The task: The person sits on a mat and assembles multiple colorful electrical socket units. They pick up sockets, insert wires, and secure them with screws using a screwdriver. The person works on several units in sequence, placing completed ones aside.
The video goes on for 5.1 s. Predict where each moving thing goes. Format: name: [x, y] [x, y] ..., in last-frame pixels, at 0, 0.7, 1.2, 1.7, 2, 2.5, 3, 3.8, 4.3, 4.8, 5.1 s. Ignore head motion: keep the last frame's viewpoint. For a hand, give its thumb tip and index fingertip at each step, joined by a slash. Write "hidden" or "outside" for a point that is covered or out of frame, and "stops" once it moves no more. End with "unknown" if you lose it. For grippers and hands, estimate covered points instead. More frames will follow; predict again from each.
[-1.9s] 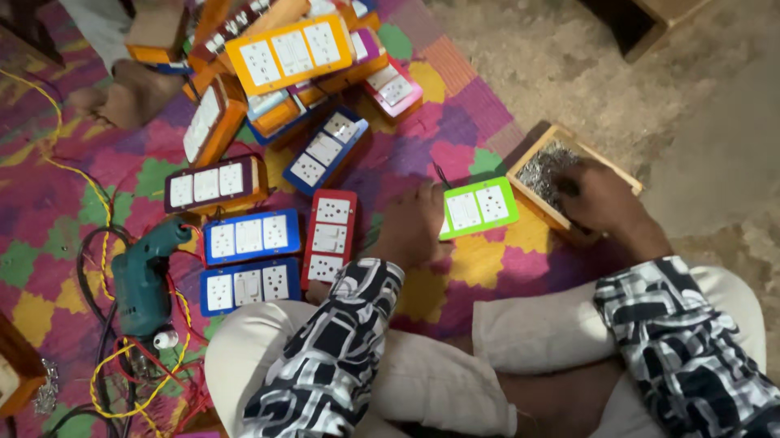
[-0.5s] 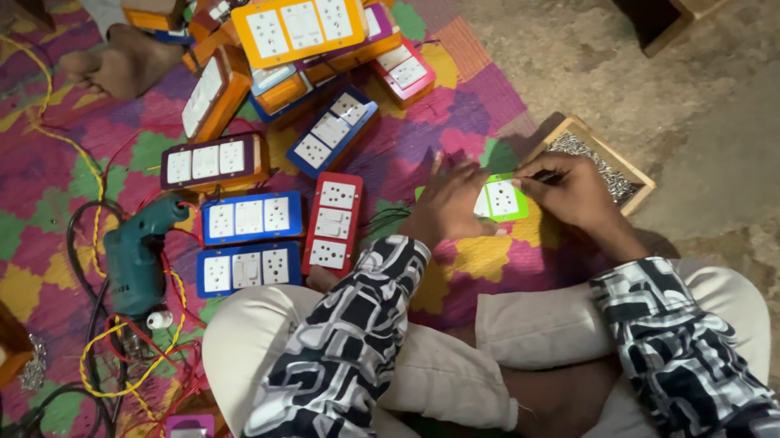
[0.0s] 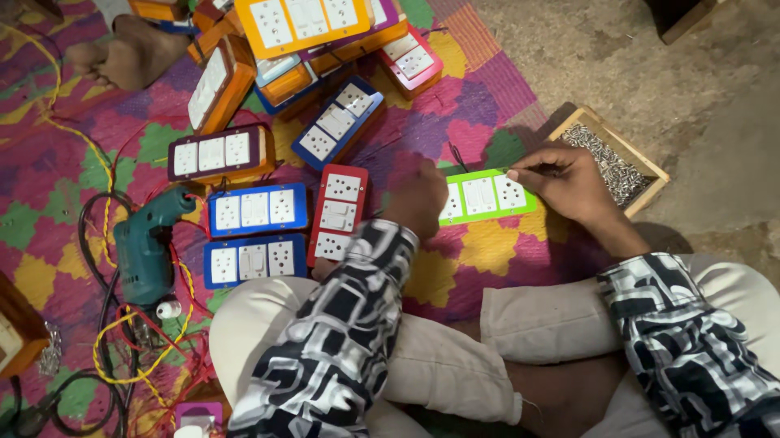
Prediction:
green socket box: [480, 196] [493, 248] [491, 249] [490, 248] [450, 195] [421, 185] [374, 179] stops
blue socket box: [338, 122] [338, 122] [338, 122] [338, 122] [338, 122] [338, 122] [331, 115] [312, 102] [486, 220] [487, 232] [488, 230]
left hand: [436, 205]/[430, 176] [454, 252]/[470, 205] [452, 245]/[469, 208] [446, 257]/[472, 198] [427, 216]/[412, 171] [449, 188]/[398, 156] [366, 132]/[314, 123] [340, 128]/[293, 100] [463, 254]/[459, 196] [466, 269]/[472, 210] [470, 265]/[472, 213]
right hand: [513, 176]/[513, 171] [483, 207]/[485, 207] [476, 214]/[492, 215] [475, 212]/[485, 206] [580, 170]/[583, 169] [577, 181]/[583, 176] [583, 178]/[583, 161] [575, 188]/[574, 174] [576, 187]/[582, 185] [531, 218]/[532, 224] [529, 221]/[540, 217]

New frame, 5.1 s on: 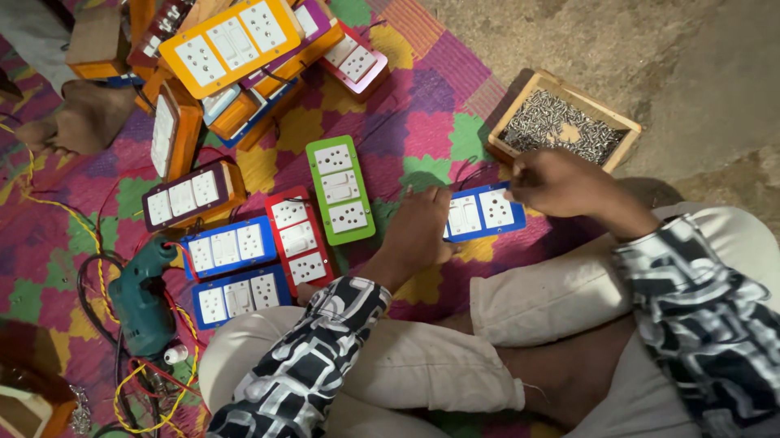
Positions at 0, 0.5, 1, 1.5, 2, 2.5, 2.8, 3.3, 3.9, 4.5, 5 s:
blue socket box: [466, 215] [467, 215] [469, 216] [470, 216] [469, 215] [469, 214] [470, 208] [451, 187] stops
left hand: [458, 252]/[449, 199] [457, 249]/[452, 201] [475, 251]/[465, 189] [475, 260]/[466, 191] [476, 257]/[465, 193] [465, 254]/[461, 184] [459, 243]/[455, 180] [459, 228]/[430, 165] stops
right hand: [508, 196]/[520, 189] [490, 188]/[502, 183] [490, 193]/[508, 191] [497, 189]/[503, 188] [483, 188]/[506, 186] [490, 185]/[512, 182] [540, 146]/[550, 131] [558, 144]/[564, 134] [502, 177]/[498, 175] [490, 179]/[498, 169] [488, 177]/[499, 178]

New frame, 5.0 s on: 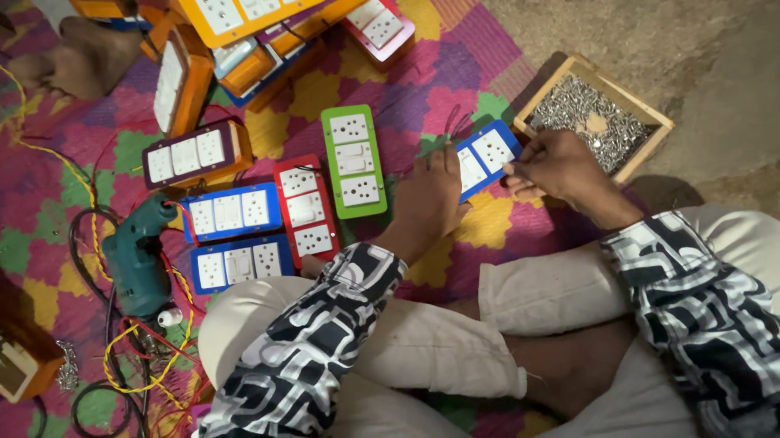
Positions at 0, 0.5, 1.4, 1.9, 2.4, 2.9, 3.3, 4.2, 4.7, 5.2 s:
blue socket box: [468, 167] [469, 168] [470, 169] [465, 215] [464, 204] [465, 198] [468, 196] [463, 197] [472, 198] [472, 197]
left hand: [468, 212]/[448, 142] [468, 212]/[448, 142] [452, 221]/[430, 170] [455, 173]/[464, 145] [485, 232]/[453, 160] [492, 223]/[465, 170] [490, 220]/[468, 171] [486, 221]/[467, 169] [473, 228]/[511, 188] [493, 269]/[486, 159]
right hand: [507, 163]/[518, 165] [507, 169]/[517, 170] [577, 147]/[575, 125] [567, 143]/[576, 131] [549, 151]/[556, 145] [517, 199]/[517, 174] [509, 197]/[525, 175] [510, 186]/[519, 181] [585, 151]/[584, 132] [581, 145]/[583, 133]

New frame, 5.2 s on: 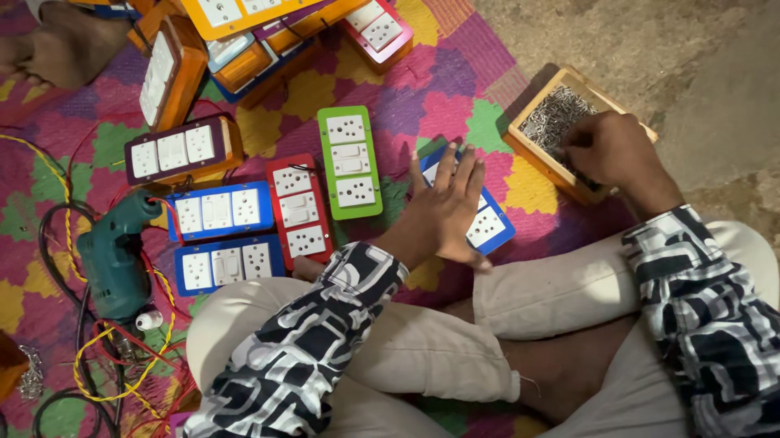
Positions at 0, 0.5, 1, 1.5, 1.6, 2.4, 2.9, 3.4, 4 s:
blue socket box: [463, 201] [461, 198] [459, 197] [458, 198] [458, 198] [464, 199] [453, 201] [241, 172] [190, 213]
yellow socket box: [250, 7] [250, 7] [250, 7] [250, 7] [250, 7] [250, 7] [250, 7] [250, 7] outside
left hand: [482, 272]/[477, 164] [492, 260]/[479, 153] [494, 260]/[478, 149] [494, 261]/[481, 145] [493, 261]/[481, 146] [495, 238]/[465, 141] [495, 197]/[438, 134] [285, 172]/[248, 98] [258, 95]/[188, 10]
right hand: [566, 154]/[568, 142] [565, 143]/[569, 139] [504, 218]/[503, 211] [502, 215]/[512, 211] [501, 215]/[513, 213] [493, 221]/[505, 220] [548, 124]/[540, 146] [526, 111]/[515, 132] [539, 114]/[533, 138]

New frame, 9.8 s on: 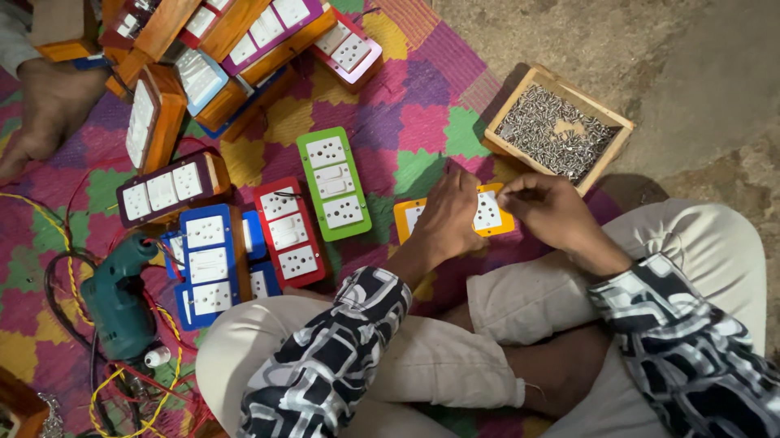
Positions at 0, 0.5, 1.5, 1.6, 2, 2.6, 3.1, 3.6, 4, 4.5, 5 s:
yellow socket box: [453, 215] [452, 216] [451, 215] [452, 214] [451, 215] [452, 212] [451, 203] [454, 198] stops
left hand: [481, 241]/[473, 185] [482, 239]/[469, 181] [486, 243]/[464, 175] [488, 243]/[465, 178] [487, 246]/[465, 183] [488, 244]/[460, 174] [490, 228]/[457, 164] [479, 225]/[456, 164] [475, 222]/[459, 163] stops
right hand: [500, 199]/[499, 199] [482, 188]/[479, 188] [478, 188]/[482, 183] [479, 188]/[482, 183] [479, 189]/[480, 184] [556, 157]/[556, 142] [551, 135]/[561, 134] [518, 186]/[513, 183] [513, 194]/[523, 179] [501, 193]/[513, 184] [500, 197]/[514, 183]

